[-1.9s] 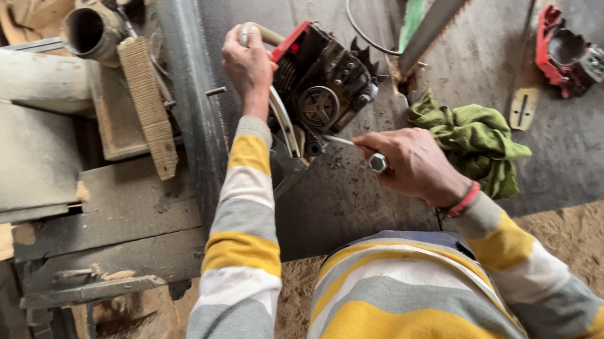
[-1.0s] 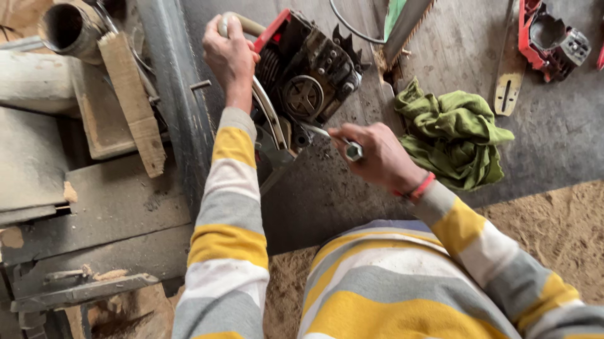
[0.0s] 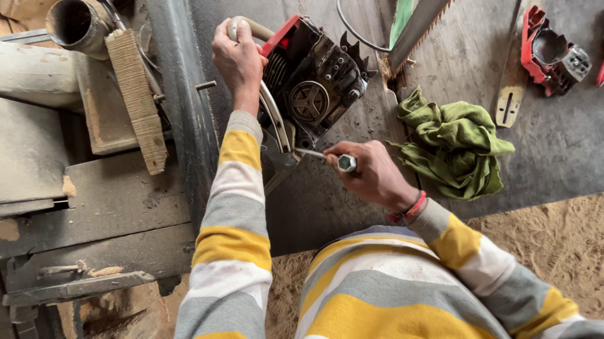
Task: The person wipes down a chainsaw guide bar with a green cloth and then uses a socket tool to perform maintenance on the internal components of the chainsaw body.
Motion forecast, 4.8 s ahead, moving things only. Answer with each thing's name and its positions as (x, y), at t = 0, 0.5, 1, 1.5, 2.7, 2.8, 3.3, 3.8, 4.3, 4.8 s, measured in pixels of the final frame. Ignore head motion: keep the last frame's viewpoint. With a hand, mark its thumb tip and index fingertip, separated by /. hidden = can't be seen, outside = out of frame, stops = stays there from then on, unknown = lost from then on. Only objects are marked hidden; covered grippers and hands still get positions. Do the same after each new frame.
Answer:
red and black chainsaw body: (306, 82) (306, 82) (309, 82) (304, 74) (301, 68) (302, 68) (297, 64) (292, 71) (301, 76) (303, 76)
metal T-shaped socket wrench: (327, 158) (323, 145) (308, 132) (290, 132) (282, 134) (278, 146) (282, 129) (298, 113) (321, 129) (349, 157)
left hand: (238, 22)/(232, 17) (239, 25)/(236, 19) (242, 26)/(238, 19) (245, 29)/(233, 19) (266, 67)/(251, 52) (267, 66)/(251, 50) (265, 68)/(247, 50) stops
right hand: (331, 155)/(327, 152) (347, 156)/(323, 138) (340, 139)/(327, 130) (301, 132)/(312, 123) (298, 133)/(292, 124) (297, 138)/(293, 131) (300, 119)/(296, 117) (306, 113)/(308, 108) (320, 138)/(314, 129) (352, 160)/(348, 150)

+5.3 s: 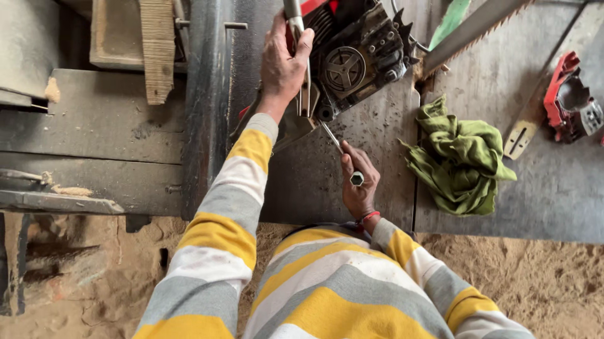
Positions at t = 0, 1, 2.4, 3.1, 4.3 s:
red and black chainsaw body: (340, 52) (339, 45) (338, 47) (338, 42) (376, 91)
metal T-shaped socket wrench: (343, 153) (348, 149) (340, 150) (351, 111) (456, 169)
left hand: (306, 33)/(289, 9) (304, 30)/(284, 5) (303, 31)/(283, 9) (307, 30)/(293, 11) (396, 132)/(388, 117)
right hand: (343, 155)/(343, 143) (352, 157)/(349, 152) (343, 153)/(342, 143) (367, 114)/(349, 102) (467, 173)/(460, 162)

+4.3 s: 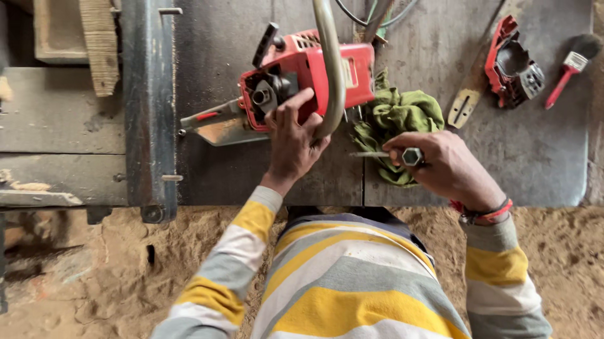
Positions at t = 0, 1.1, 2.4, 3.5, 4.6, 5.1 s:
red and black chainsaw body: (302, 83) (295, 50) (254, 16) (235, 16) (269, 20) (254, 9)
metal T-shaped socket wrench: (387, 155) (348, 152) (326, 136) stops
red-handled paintbrush: (572, 68) (572, 68) (572, 68) (564, 80) (339, 106) (278, 25)
left hand: (328, 122)/(317, 107) (295, 22)/(263, 36) outside outside outside outside
right hand: (395, 159)/(389, 147) (352, 153)/(349, 153) (330, 106)/(332, 105) (542, 114)/(548, 120) (322, 107)/(327, 93) (258, 36)/(258, 33)

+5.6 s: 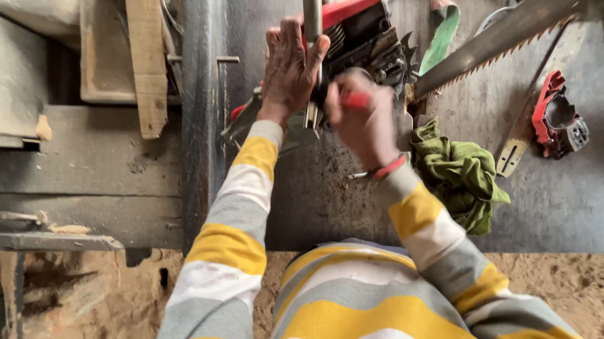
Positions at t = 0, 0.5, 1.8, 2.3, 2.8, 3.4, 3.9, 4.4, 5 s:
red and black chainsaw body: (340, 61) (339, 76) (334, 70) (339, 69) (337, 76) (334, 65) (339, 74) (339, 74) (330, 63)
red-handled paintbrush: (347, 98) (333, 154) (356, 144) (340, 136) (352, 150) (388, 135) (430, 53) (405, 36) (382, 60)
left hand: (316, 47)/(316, 24) (311, 51)/(327, 39) (304, 51)/(298, 36) (313, 44)/(296, 29) (309, 45)/(294, 38) (307, 47)/(291, 44) (314, 58)/(300, 44) (304, 57)/(303, 48) (293, 56)/(298, 52)
right hand: (336, 91)/(337, 93) (326, 146)/(329, 144) (331, 120)/(336, 119) (321, 135)/(323, 141) (330, 140)/(330, 133) (364, 111)/(362, 117) (424, 34)/(401, 58) (392, 26)/(375, 29) (356, 49)/(339, 53)

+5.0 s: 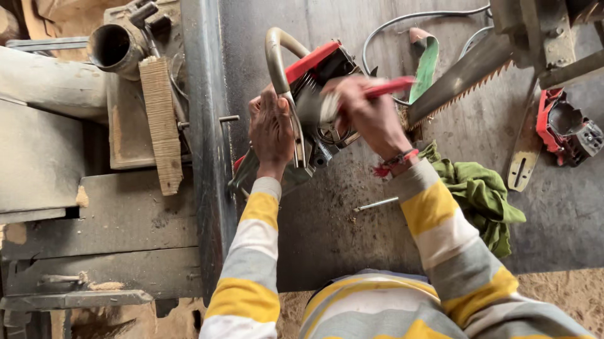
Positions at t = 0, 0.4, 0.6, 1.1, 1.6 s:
red and black chainsaw body: (316, 99) (317, 112) (327, 107) (322, 104) (330, 107)
red-handled paintbrush: (347, 99) (336, 99) (371, 76) (367, 85) (377, 49)
left hand: (280, 99)/(287, 93) (284, 98)/(289, 88) (285, 96)/(290, 82) (279, 96)/(283, 88) (297, 98)/(289, 87)
right hand: (336, 84)/(322, 89) (325, 83)/(311, 88) (369, 65)/(358, 57) (358, 72)/(349, 63) (371, 38)/(355, 58)

